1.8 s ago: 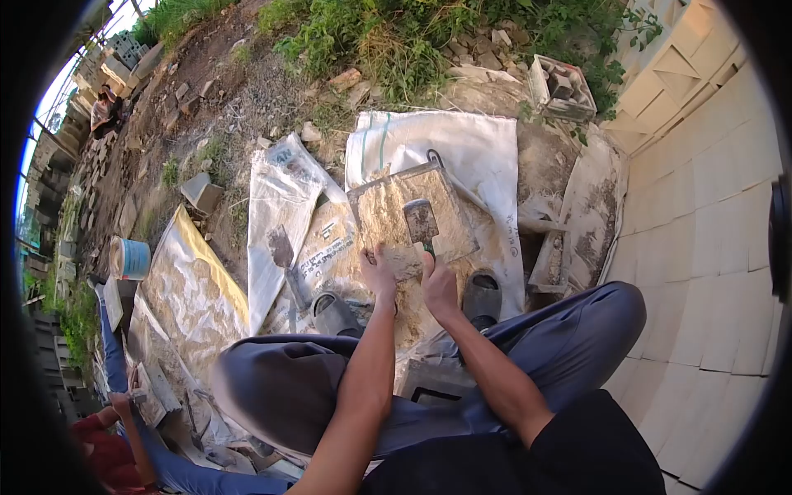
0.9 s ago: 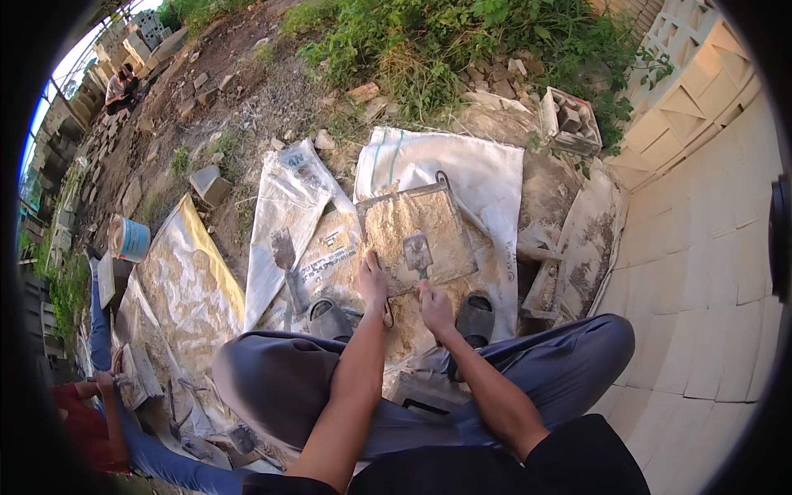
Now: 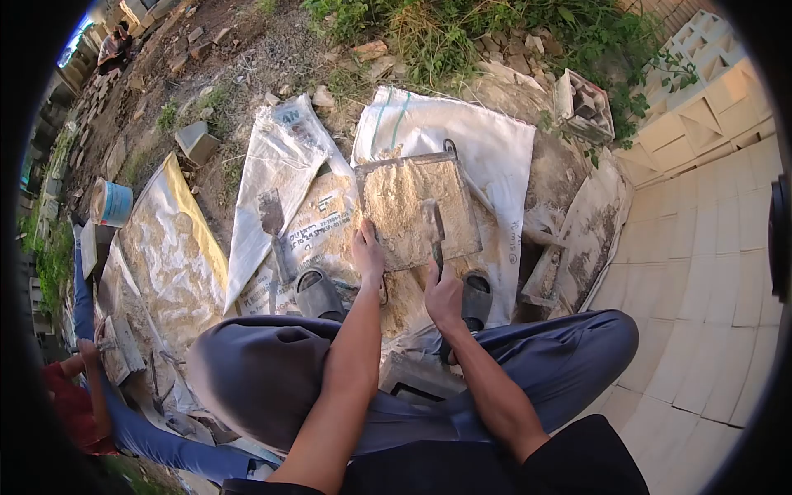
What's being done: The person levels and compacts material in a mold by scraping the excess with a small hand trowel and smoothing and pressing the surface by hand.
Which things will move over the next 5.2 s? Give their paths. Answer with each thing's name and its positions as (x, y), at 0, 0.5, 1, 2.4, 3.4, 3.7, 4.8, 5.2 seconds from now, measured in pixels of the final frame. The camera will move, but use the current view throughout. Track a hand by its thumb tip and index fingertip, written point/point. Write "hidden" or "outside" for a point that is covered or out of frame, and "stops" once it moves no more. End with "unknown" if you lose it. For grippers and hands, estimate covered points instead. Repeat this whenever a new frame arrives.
small hand trowel with green handle: (436, 231) (453, 227) (484, 183) (478, 177) (477, 171) (460, 183) (489, 86) (459, 168)
left hand: (365, 221)/(372, 229) (366, 222)/(374, 235) (428, 231)/(393, 213) (441, 203)/(430, 182) (438, 200)/(427, 175) (437, 197)/(423, 174) (434, 187)/(419, 165) (421, 186)/(412, 164)
right hand: (430, 263)/(437, 273) (443, 257)/(449, 264) (472, 217)/(466, 226) (471, 204)/(475, 215) (472, 201)/(476, 215) (462, 201)/(469, 214) (511, 107)/(509, 139) (482, 180)/(489, 202)

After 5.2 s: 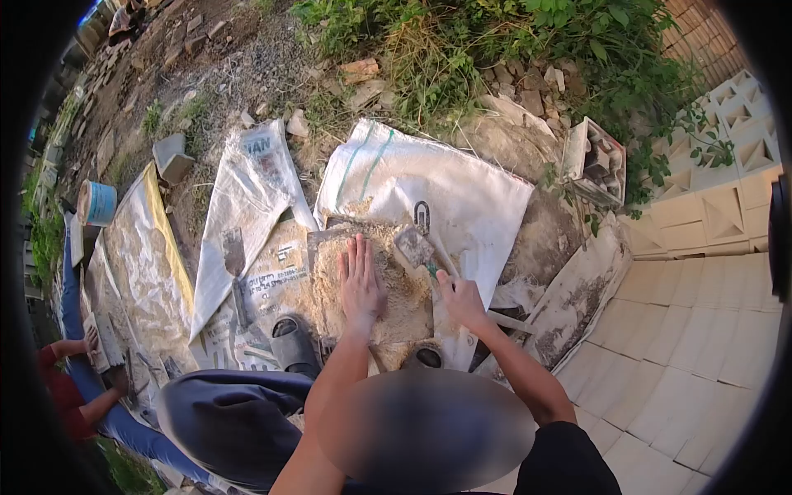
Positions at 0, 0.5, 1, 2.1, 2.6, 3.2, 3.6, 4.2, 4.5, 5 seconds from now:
small hand trowel with green handle: (420, 254) (430, 253) (438, 263) (453, 300) (421, 275) (443, 257) (426, 258) (407, 260) (377, 267) (338, 257)
left hand: (373, 270)/(366, 243) (373, 269)/(367, 243) (374, 269)/(367, 243) (424, 271)/(425, 244) unknown
right hand: (441, 275)/(447, 295) (443, 279)/(451, 302) (445, 284)/(447, 301) (464, 325)/(456, 351) (439, 288)/(455, 297) (450, 278)/(456, 294) (440, 278)/(446, 296) (425, 276)/(441, 295) (392, 282)/(411, 296) (354, 282)/(378, 299)

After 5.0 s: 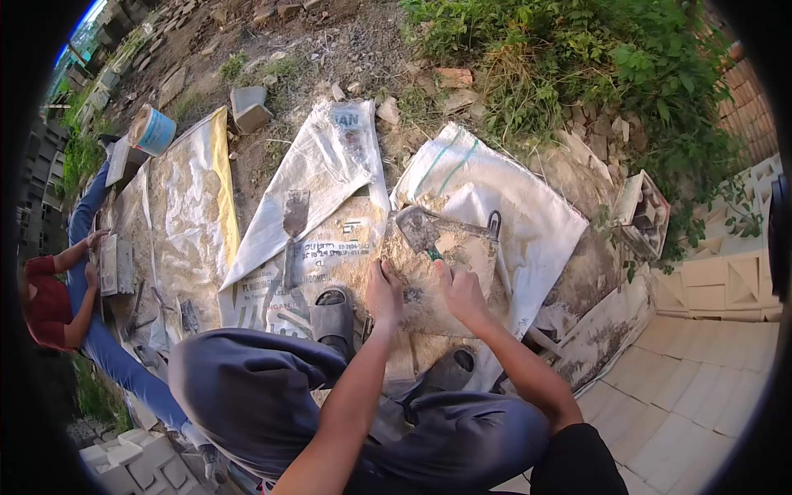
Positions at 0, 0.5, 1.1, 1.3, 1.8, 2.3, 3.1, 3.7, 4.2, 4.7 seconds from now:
small hand trowel with green handle: (423, 238) (421, 272) (444, 281) (466, 283) (546, 249) (489, 298) (457, 302) (433, 308) (405, 307) (443, 310)
left hand: (387, 263)/(385, 271) (369, 267)/(375, 269) (387, 266)/(377, 253) (417, 267)/(402, 239) (474, 330)/(484, 304) (413, 302)/(393, 273) (397, 294)/(375, 272) (378, 291)/(376, 285) stops
right hand: (437, 263)/(448, 286) (439, 283)/(461, 297) (464, 296)/(481, 315) (483, 304)/(493, 327) (556, 292)/(552, 316) (480, 330)/(464, 343) (441, 341)/(430, 335) (418, 345)/(406, 345) (400, 342)/(392, 354) (432, 345)/(417, 349)

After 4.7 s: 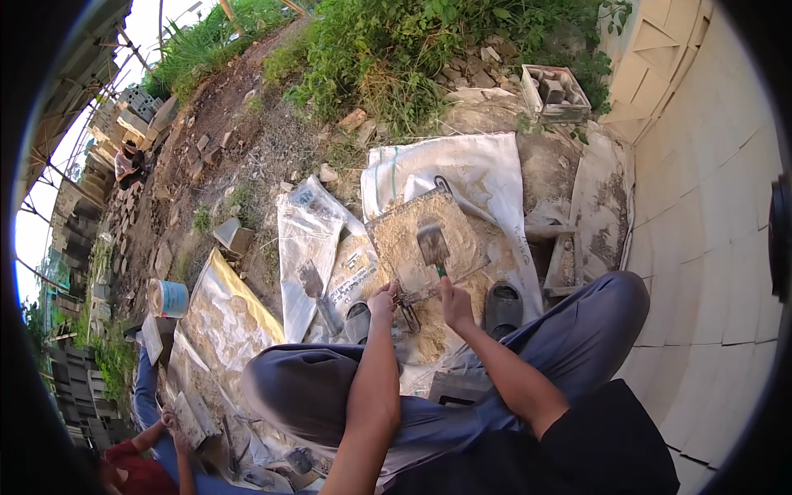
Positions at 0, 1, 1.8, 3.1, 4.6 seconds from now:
small hand trowel with green handle: (436, 252) (471, 240) (472, 226) (443, 268) (422, 271)
left hand: (395, 283)/(393, 283) (400, 269)/(390, 280) (398, 269)/(390, 281) (380, 275)/(391, 278) (380, 280)/(387, 282)
right hand: (444, 279)/(445, 298) (477, 263)/(479, 283) (484, 252)/(489, 280) (453, 283)/(463, 310) (439, 289)/(451, 314)

